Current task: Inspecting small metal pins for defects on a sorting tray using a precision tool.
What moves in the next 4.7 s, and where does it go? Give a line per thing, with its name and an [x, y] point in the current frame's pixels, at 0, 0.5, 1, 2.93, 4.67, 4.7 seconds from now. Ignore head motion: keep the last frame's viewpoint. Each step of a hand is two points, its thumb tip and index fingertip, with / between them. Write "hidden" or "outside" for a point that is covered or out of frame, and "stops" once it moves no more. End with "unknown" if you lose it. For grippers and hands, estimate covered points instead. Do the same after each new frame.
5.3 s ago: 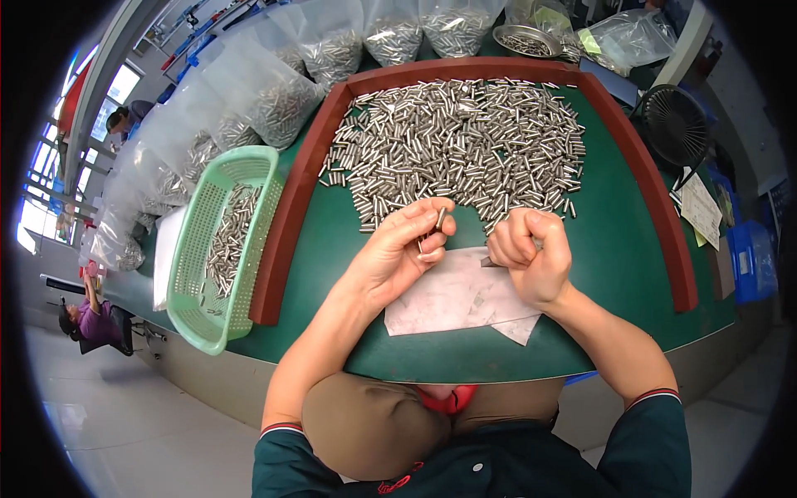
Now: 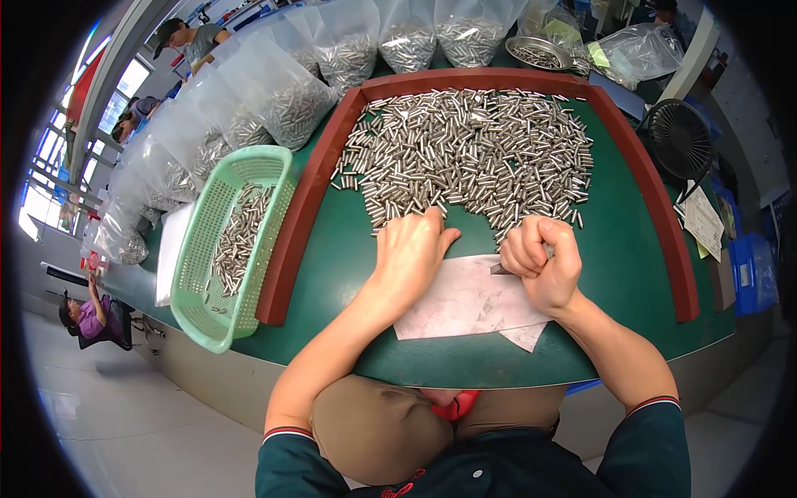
handful of small metal pins: hidden [431, 221] [438, 229] [482, 276] stops
left hand: [450, 232]/[431, 233] [447, 217]/[452, 211] [454, 227]/[463, 226] [475, 280]/[469, 275] stops

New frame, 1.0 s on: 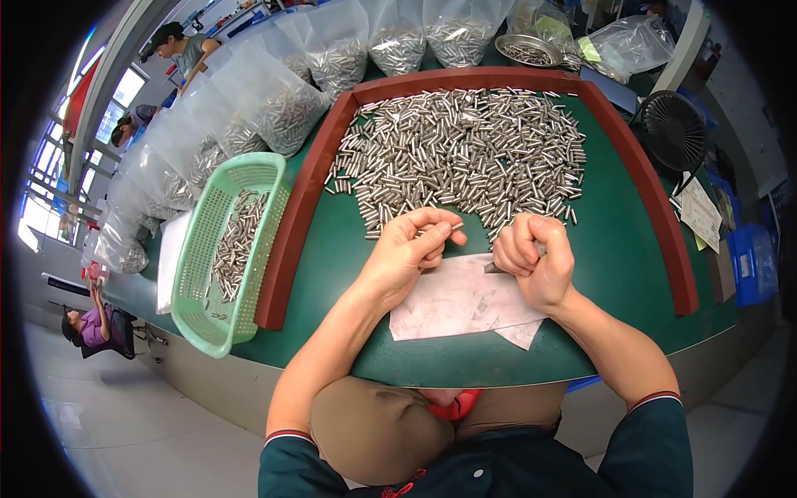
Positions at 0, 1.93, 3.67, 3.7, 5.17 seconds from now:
handful of small metal pins: [430, 229] [476, 274] [476, 274] [476, 274] [431, 237]
left hand: [446, 227]/[455, 225] [469, 278]/[463, 273] [471, 277]/[461, 277] [470, 277]/[460, 277] [428, 219]/[435, 225]

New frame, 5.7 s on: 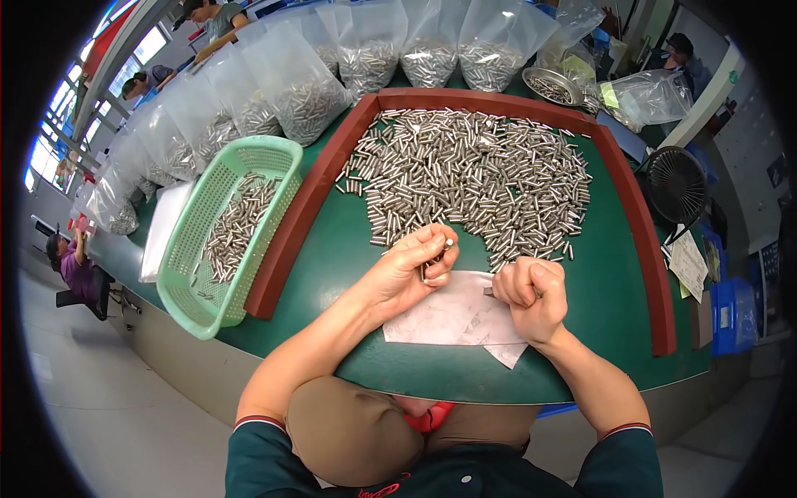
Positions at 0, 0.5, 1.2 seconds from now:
left hand: [437, 236]/[448, 241] [435, 233]/[452, 237] [425, 226]/[445, 235]

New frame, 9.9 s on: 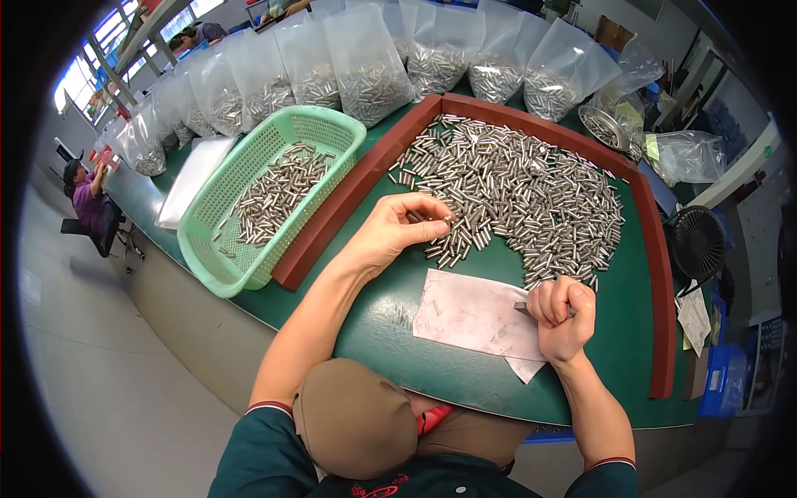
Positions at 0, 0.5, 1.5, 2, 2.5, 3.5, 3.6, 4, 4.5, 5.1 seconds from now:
small metal pin: [448, 220] [448, 227] [498, 303] stops
left hand: [444, 229]/[446, 219] [447, 238]/[447, 225] [487, 302]/[483, 298] unknown

